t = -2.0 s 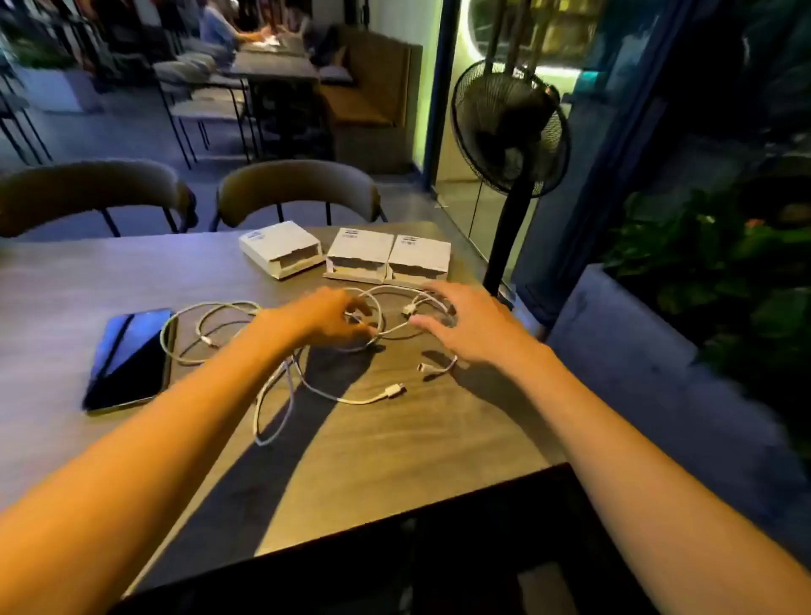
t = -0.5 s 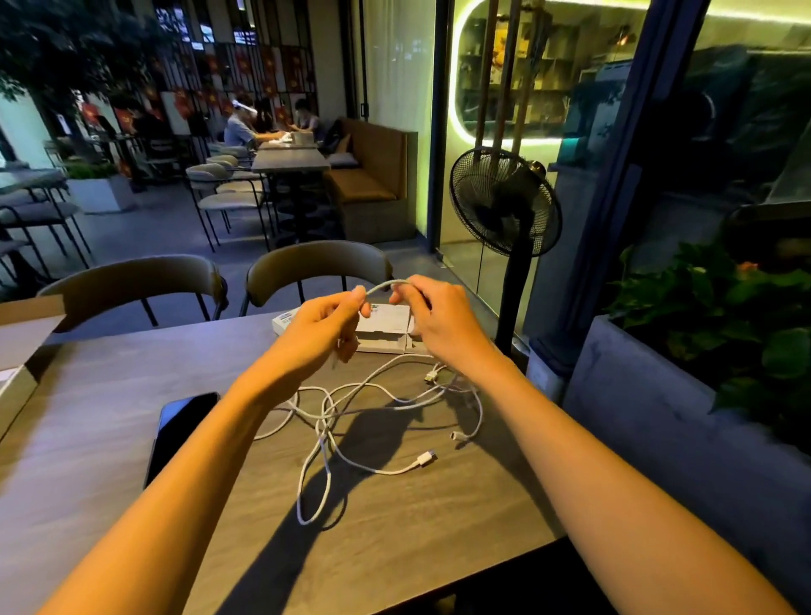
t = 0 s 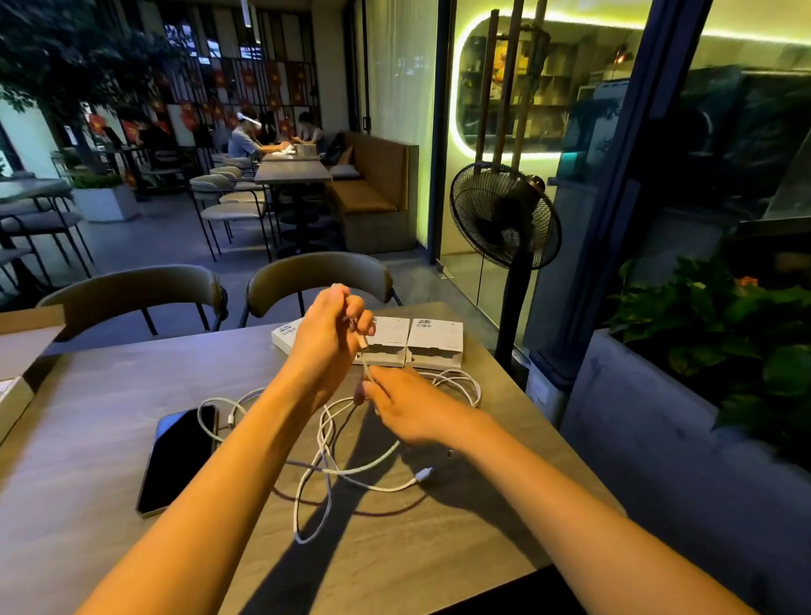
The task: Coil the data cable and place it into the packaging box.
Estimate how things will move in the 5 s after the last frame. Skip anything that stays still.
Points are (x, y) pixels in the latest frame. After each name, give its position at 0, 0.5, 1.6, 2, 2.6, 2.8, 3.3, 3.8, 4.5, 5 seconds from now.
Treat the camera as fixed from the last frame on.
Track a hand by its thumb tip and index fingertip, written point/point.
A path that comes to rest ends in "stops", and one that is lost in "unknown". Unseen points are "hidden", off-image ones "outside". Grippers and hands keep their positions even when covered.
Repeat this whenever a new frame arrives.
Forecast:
white data cable: (359, 355) (408, 336) (386, 297) (364, 299) (384, 292) (351, 294) (369, 318) (337, 300) (380, 341) (381, 344)
left hand: (343, 287)/(359, 304) (369, 319)/(377, 338) (367, 300)/(384, 326) (342, 256)/(370, 263) (360, 265)/(374, 286) (334, 260)/(363, 261) (356, 287)/(365, 329) (349, 299)/(354, 302) (373, 291)/(391, 325) (384, 292)/(386, 330)
right hand: (367, 383)/(364, 399) (403, 311)/(398, 304) (374, 288)/(388, 292) (375, 334)/(368, 363) (399, 284)/(389, 316) (366, 348)/(356, 379) (384, 268)/(386, 285) (367, 366)/(354, 381) (393, 322)/(381, 317) (374, 333)/(380, 318)

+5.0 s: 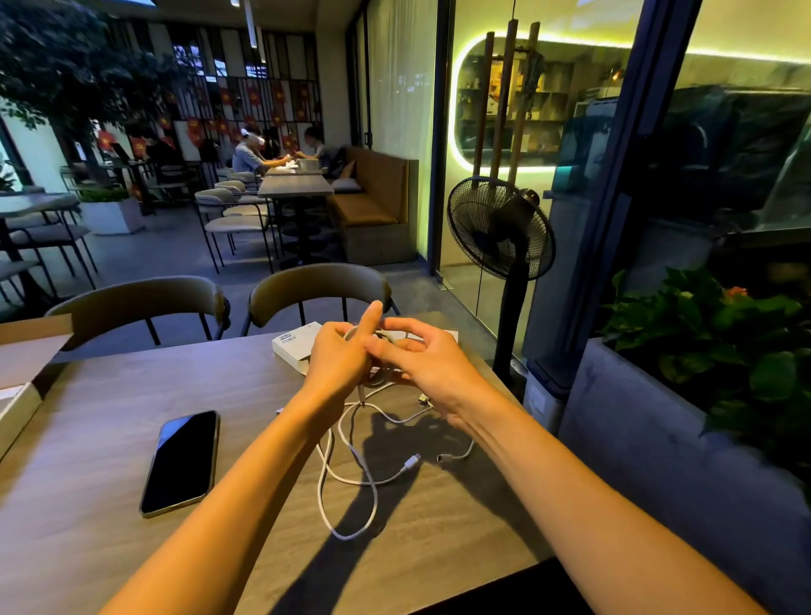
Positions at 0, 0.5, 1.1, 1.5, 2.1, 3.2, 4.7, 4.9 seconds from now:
white data cable: (375, 349) (386, 342) (391, 342) (398, 351) (400, 354) (397, 359) (397, 373) (402, 369)
left hand: (377, 300)/(380, 335) (372, 301)/(387, 312) (373, 317)/(393, 309) (379, 339)/(389, 335) (393, 353)/(392, 334) (392, 355)/(394, 348) (388, 372)/(396, 358) (395, 365)/(402, 357)
right hand: (368, 337)/(374, 325) (386, 332)/(383, 327) (399, 340)/(395, 332) (404, 348)/(405, 335) (410, 354)/(415, 334) (400, 370)/(403, 332) (407, 379)/(406, 363) (414, 371)/(411, 355)

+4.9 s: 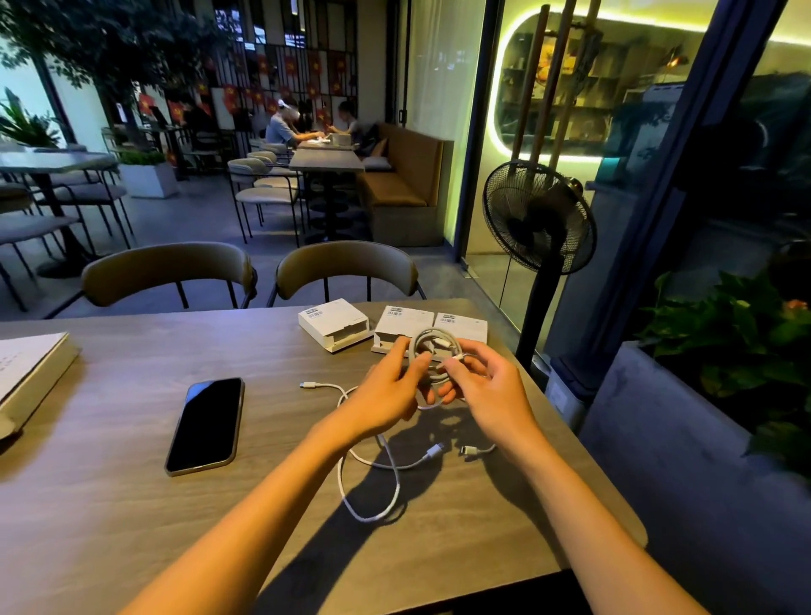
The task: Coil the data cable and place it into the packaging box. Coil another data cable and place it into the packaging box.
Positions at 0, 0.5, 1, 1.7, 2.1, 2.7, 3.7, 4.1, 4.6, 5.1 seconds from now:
white data cable: (433, 355) (437, 333) (423, 328) (422, 273) hidden hidden hidden hidden hidden hidden
white data cable: (405, 465) (405, 465) (405, 465) (405, 465) (405, 465) (405, 465) (405, 465) (392, 364) (411, 333) (437, 317)
small white packaging box: (335, 323) (335, 323) (336, 322) (393, 342) (415, 385) (429, 323) (346, 325) (355, 335) (316, 355) (294, 353)
left hand: (428, 351)/(435, 343) (382, 331)/(380, 327) (344, 353)/(334, 341) (386, 289)/(392, 282) (420, 312)/(427, 306) (410, 301)/(392, 267) (345, 340)/(319, 320) (353, 337)/(329, 308) (314, 386)/(321, 370) (434, 337)/(442, 348)
right hand: (447, 358)/(444, 342) (451, 340)/(459, 312) (434, 332)/(439, 311) (439, 281)/(437, 261) (443, 337)/(421, 337) (448, 296)/(458, 272) (418, 414)/(425, 410) (415, 350)/(413, 355) (446, 305)/(435, 309) (458, 296)/(449, 306)

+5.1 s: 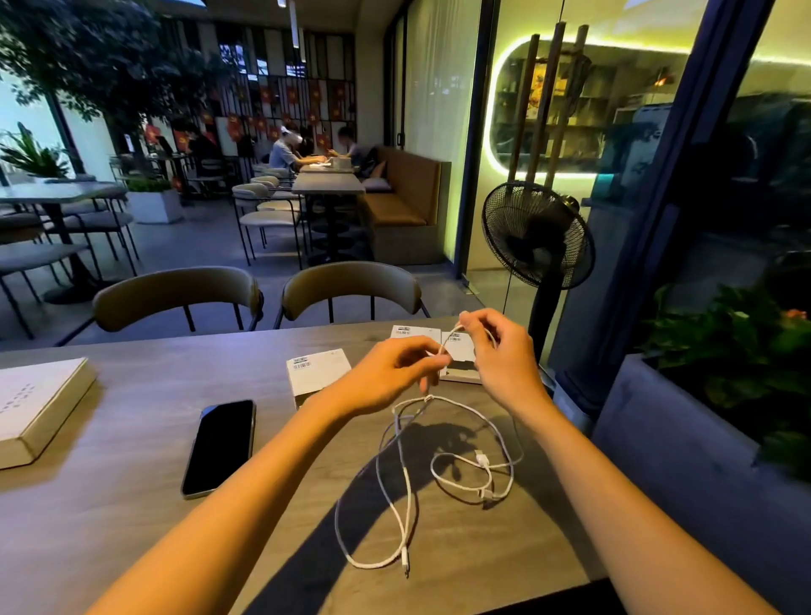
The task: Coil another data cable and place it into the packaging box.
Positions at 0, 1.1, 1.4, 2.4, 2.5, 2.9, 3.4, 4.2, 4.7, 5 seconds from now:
white data cable: (447, 337) (445, 298) (419, 341) (426, 322) (403, 340) (482, 442) (420, 320) (427, 325) (408, 356) (409, 324)
left hand: (443, 355)/(452, 366) (409, 323)/(408, 359) (388, 304)/(412, 308) (400, 294)/(412, 316) (388, 296)/(408, 303) (420, 343)/(430, 359) (398, 293)/(422, 320) (408, 296)/(411, 333) (408, 332)/(406, 379) (387, 285)/(386, 327)
right hand: (466, 315)/(456, 325) (484, 300)/(473, 302) (429, 393)/(428, 399) (436, 352)/(425, 378) (415, 372)/(402, 398) (407, 373)/(404, 388) (433, 355)/(425, 368) (446, 322)/(431, 346) (414, 341)/(415, 345) (438, 341)/(421, 352)

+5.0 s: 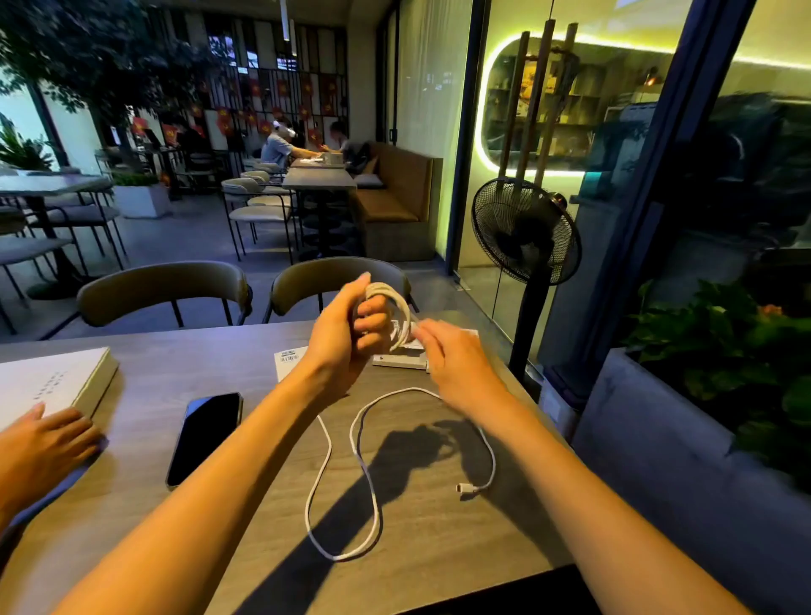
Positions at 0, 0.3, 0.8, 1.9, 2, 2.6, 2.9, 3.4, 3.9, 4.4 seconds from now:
white data cable: (392, 314) (396, 358) (380, 329) (411, 341) (414, 346) (411, 346) (411, 352) (424, 338) (418, 346) (423, 353)
left hand: (370, 276)/(368, 317) (396, 308)/(401, 341) (363, 297)/(395, 317) (396, 301)/(386, 338) (402, 304)/(391, 342) (384, 310)/(392, 351) (384, 322)/(398, 359) (396, 313)/(420, 352) (396, 336)/(407, 340) (402, 353)/(408, 344)
right hand: (422, 332)/(405, 343) (395, 387)/(384, 384) (378, 386)/(374, 368) (444, 345)/(439, 324) (432, 356)/(423, 348) (447, 313)/(425, 318) (417, 335)/(412, 328) (420, 345)/(427, 329) (423, 335)/(432, 309) (421, 374)/(418, 367)

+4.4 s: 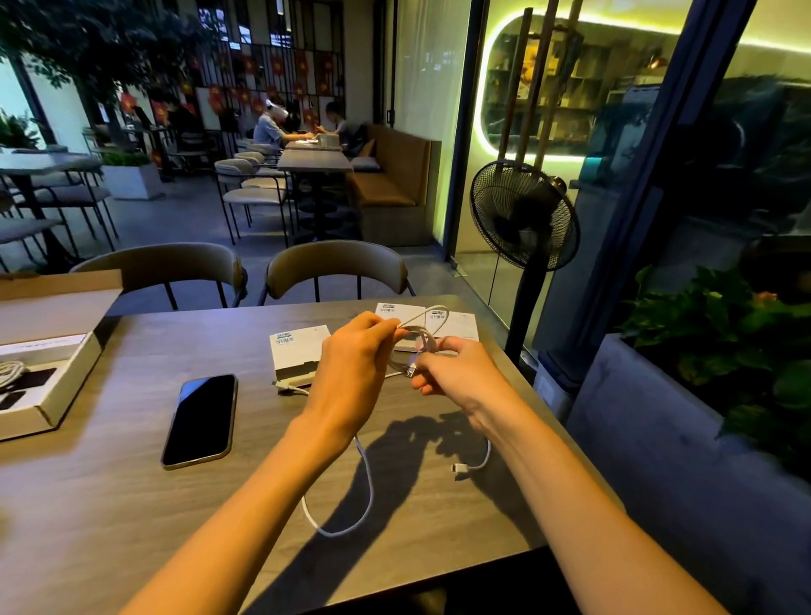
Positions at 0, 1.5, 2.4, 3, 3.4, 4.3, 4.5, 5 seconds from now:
white data cable: (419, 335) (407, 337) (426, 328) (429, 318) (433, 340) (441, 343) (448, 332) (467, 282)
small white packaging box: (398, 318) (398, 318) (398, 318) (398, 318) (398, 318) (403, 312) (399, 321) (402, 346)
left hand: (398, 334)/(405, 325) (389, 338)/(401, 339) (407, 332)/(418, 331) (410, 328)/(416, 322) (416, 349)/(421, 348) (399, 357)/(399, 346) (394, 361)/(395, 353) (402, 321)/(408, 315)
right hand: (417, 356)/(414, 349) (416, 350)/(395, 342) (441, 328)/(417, 338) (434, 332)/(426, 328) (439, 346)/(450, 339) (449, 343)/(464, 338) (456, 331)/(471, 328) (475, 283)/(495, 284)

